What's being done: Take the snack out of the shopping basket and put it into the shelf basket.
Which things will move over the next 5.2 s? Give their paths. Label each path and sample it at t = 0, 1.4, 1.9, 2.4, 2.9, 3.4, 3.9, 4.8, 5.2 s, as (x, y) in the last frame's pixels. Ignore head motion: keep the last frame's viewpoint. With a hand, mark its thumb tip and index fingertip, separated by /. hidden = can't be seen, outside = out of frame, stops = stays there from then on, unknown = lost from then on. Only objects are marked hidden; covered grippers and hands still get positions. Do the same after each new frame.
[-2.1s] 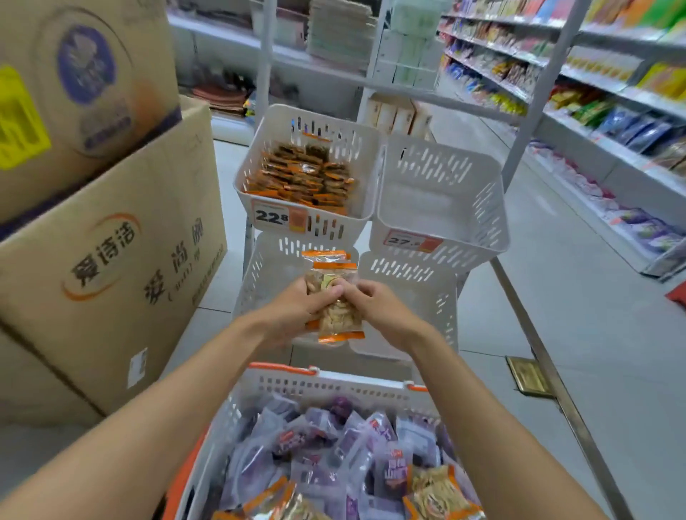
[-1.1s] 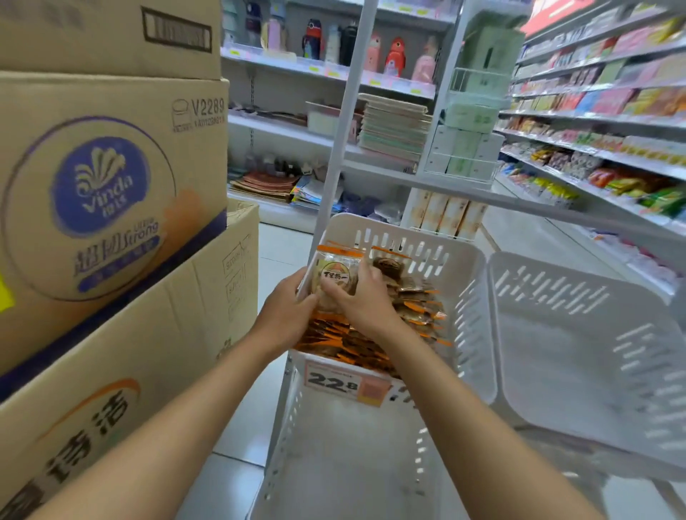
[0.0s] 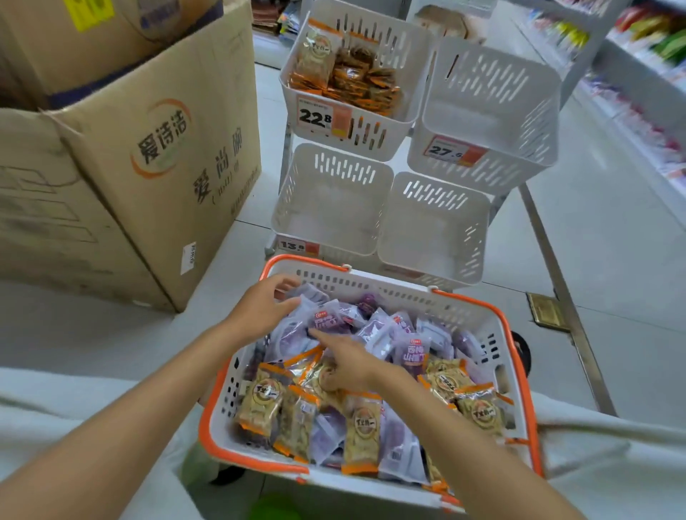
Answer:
orange-edged snack packets: (319, 377) (338, 172) (316, 59) (315, 71) (313, 64) stops
orange-edged snack packets: (446, 381) (446, 381) (446, 381) (446, 381) (446, 381) (446, 381) (382, 323) (393, 324) (403, 284)
left hand: (297, 299)/(301, 285) (355, 150)/(338, 163) (302, 27)/(291, 28) (301, 67)/(284, 45) (380, 237)/(381, 227) (423, 348)/(424, 330) (399, 337)/(394, 324) (408, 339)/(402, 332) (394, 267)/(402, 282)
right hand: (328, 378)/(310, 331) (346, 150)/(358, 142) (317, 55)/(321, 49) (312, 73)/(331, 53) (395, 249)/(394, 230) (483, 389)/(490, 400) (458, 388)/(450, 383) (441, 367)/(437, 352) (424, 278)/(425, 288)

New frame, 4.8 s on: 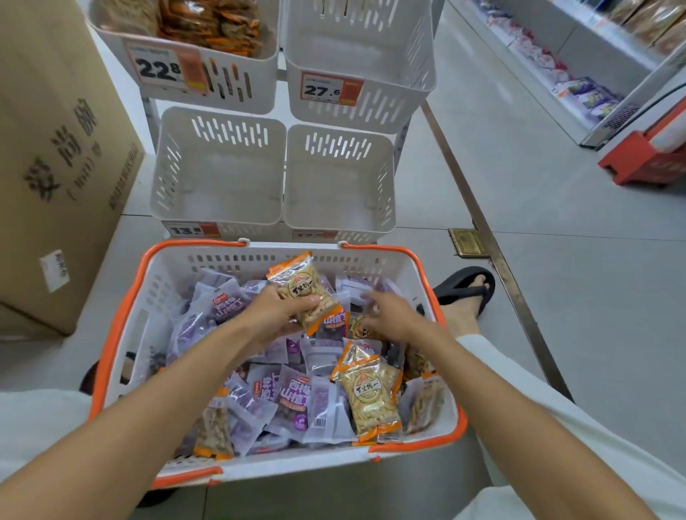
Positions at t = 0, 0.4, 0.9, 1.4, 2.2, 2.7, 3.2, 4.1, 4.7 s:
orange-edged snack packets: (303, 292) (295, 248) (222, 95) outside (187, 15) stops
orange-edged snack packets: (214, 427) (214, 427) (214, 427) (214, 427) (214, 427) (214, 427) (189, 305) (113, 298) (294, 297)
left hand: (317, 304)/(313, 297) (281, 231)/(297, 246) (189, 19)/(226, 64) outside outside (184, 267)/(181, 256) (200, 346)/(180, 269) (117, 290)/(124, 281) (303, 304)/(297, 285)
right hand: (364, 322)/(361, 308) (315, 236)/(316, 247) (202, 63)/(209, 71) outside (192, 7)/outside (219, 305)/(217, 293) (195, 297)/(195, 283) (185, 405)/(194, 404) (368, 396)/(362, 367)

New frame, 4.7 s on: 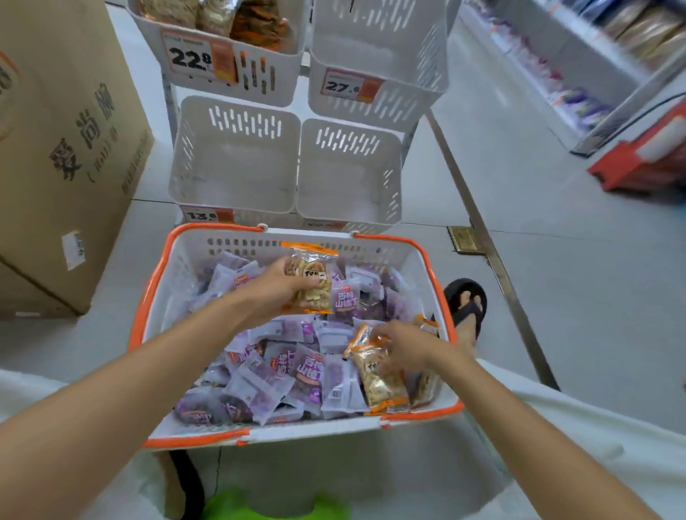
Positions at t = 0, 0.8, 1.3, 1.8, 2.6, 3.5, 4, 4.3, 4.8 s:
orange-edged snack packets: (310, 279) (306, 132) (214, 4) outside (207, 1) (213, 5) stops
orange-edged snack packets: hidden (374, 343) (374, 343) (374, 343) (374, 343) (374, 343) (374, 343) (369, 343) (341, 307)
left hand: (320, 285)/(313, 267) (293, 68)/(302, 115) outside (199, 12)/outside (187, 13)/outside (277, 116)/(272, 102) (358, 288)/(353, 280) (359, 299)/(345, 275) (342, 297)/(338, 301)
right hand: (376, 373)/(370, 346) (302, 113)/(301, 120) outside outside (191, 19)/outside (290, 125)/(292, 100) (405, 334)/(406, 304) (384, 341)/(390, 341) (411, 335)/(397, 309)

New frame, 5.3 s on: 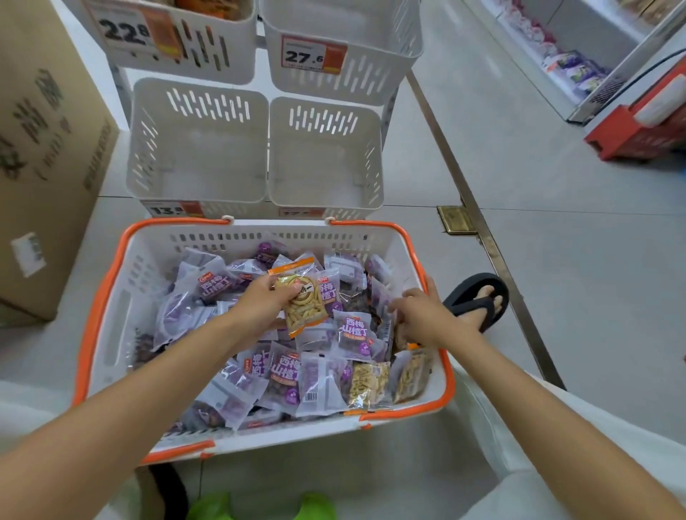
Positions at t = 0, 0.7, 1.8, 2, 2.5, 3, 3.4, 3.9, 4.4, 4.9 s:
orange-edged snack packets: (301, 295) (302, 257) (290, 285) (289, 287) (289, 263) (270, 272) (298, 261) (305, 268) (305, 268) (266, 240)
left hand: (299, 284)/(300, 285) (322, 257)/(318, 242) (307, 286)/(302, 277) (303, 288)/(298, 279) (306, 255)/(299, 252) (284, 268)/(285, 266) (312, 268)/(301, 242) (319, 282)/(314, 255) (322, 276)/(311, 248) (279, 241)/(272, 227)
right hand: (406, 329)/(388, 311) (312, 250)/(312, 238) (361, 402)/(354, 368) (356, 362)/(355, 341) (330, 253)/(317, 253) (348, 369)/(334, 340) (315, 242)/(312, 243) (399, 343)/(382, 310) (333, 248)/(333, 247) (299, 219)/(303, 222)

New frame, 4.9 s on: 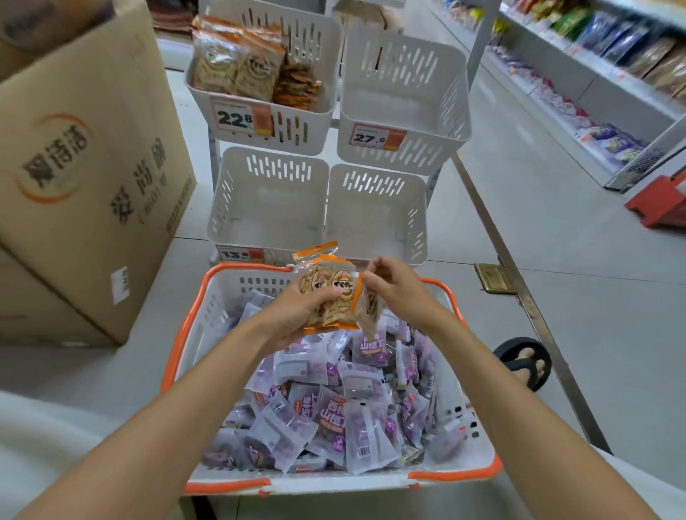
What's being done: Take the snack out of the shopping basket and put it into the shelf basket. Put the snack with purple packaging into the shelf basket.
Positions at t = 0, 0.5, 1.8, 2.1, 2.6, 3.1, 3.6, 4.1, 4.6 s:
orange-edged snack packets: (330, 292) (301, 205) (298, 100) (297, 99) (293, 86) stops
purple snack packets: hidden hidden hidden hidden hidden (335, 325) (355, 291) (287, 286) (311, 244)
left hand: (345, 295)/(335, 280) (303, 197)/(305, 198) (263, 66)/(253, 47) (264, 63)/(254, 45) (279, 81)/(273, 56) (301, 286)/(293, 273) (359, 308)/(349, 280) (295, 296)/(293, 282) (321, 250)/(318, 247)
right hand: (362, 275)/(366, 279) (300, 157)/(305, 183) (272, 98)/(291, 88) (273, 113)/(300, 88) (299, 102)/(311, 73) (348, 307)/(347, 285) (354, 291)/(360, 293) (333, 341)/(335, 325) (330, 271)/(315, 254)

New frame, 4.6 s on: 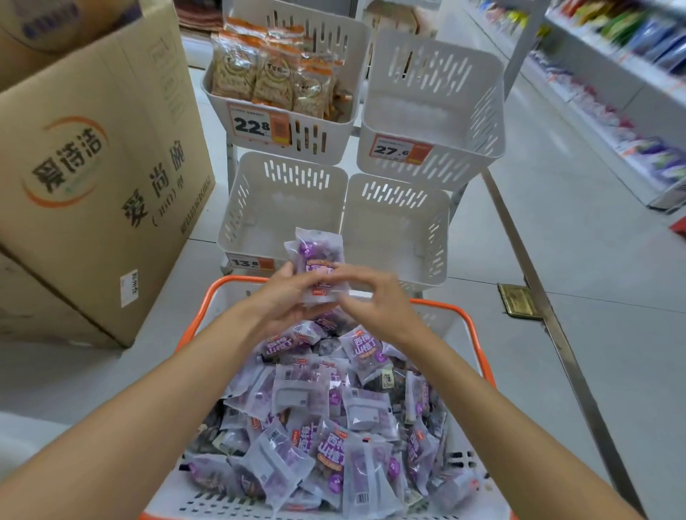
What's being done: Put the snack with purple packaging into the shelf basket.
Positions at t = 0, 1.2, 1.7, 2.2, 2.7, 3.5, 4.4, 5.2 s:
purple snack packets: (318, 265) (392, 127) (386, 135) (386, 139) hidden hidden hidden hidden
purple snack packets: (364, 351) (364, 351) (364, 351) (364, 351) (364, 351) (278, 307) (334, 221) (383, 142)
left hand: (329, 271)/(328, 267) (390, 136)/(389, 120) (382, 142)/(366, 87) (381, 138)/(362, 91) (332, 291)/(328, 280) (284, 322)/(287, 317) (344, 238)/(352, 212) (386, 145)/(370, 97)
right hand: (338, 297)/(322, 277) (396, 114)/(408, 98) (390, 136)/(388, 134) (391, 126)/(392, 114) (395, 347)/(383, 341) (300, 385)/(306, 337) (337, 212)/(342, 188) (388, 136)/(384, 130)

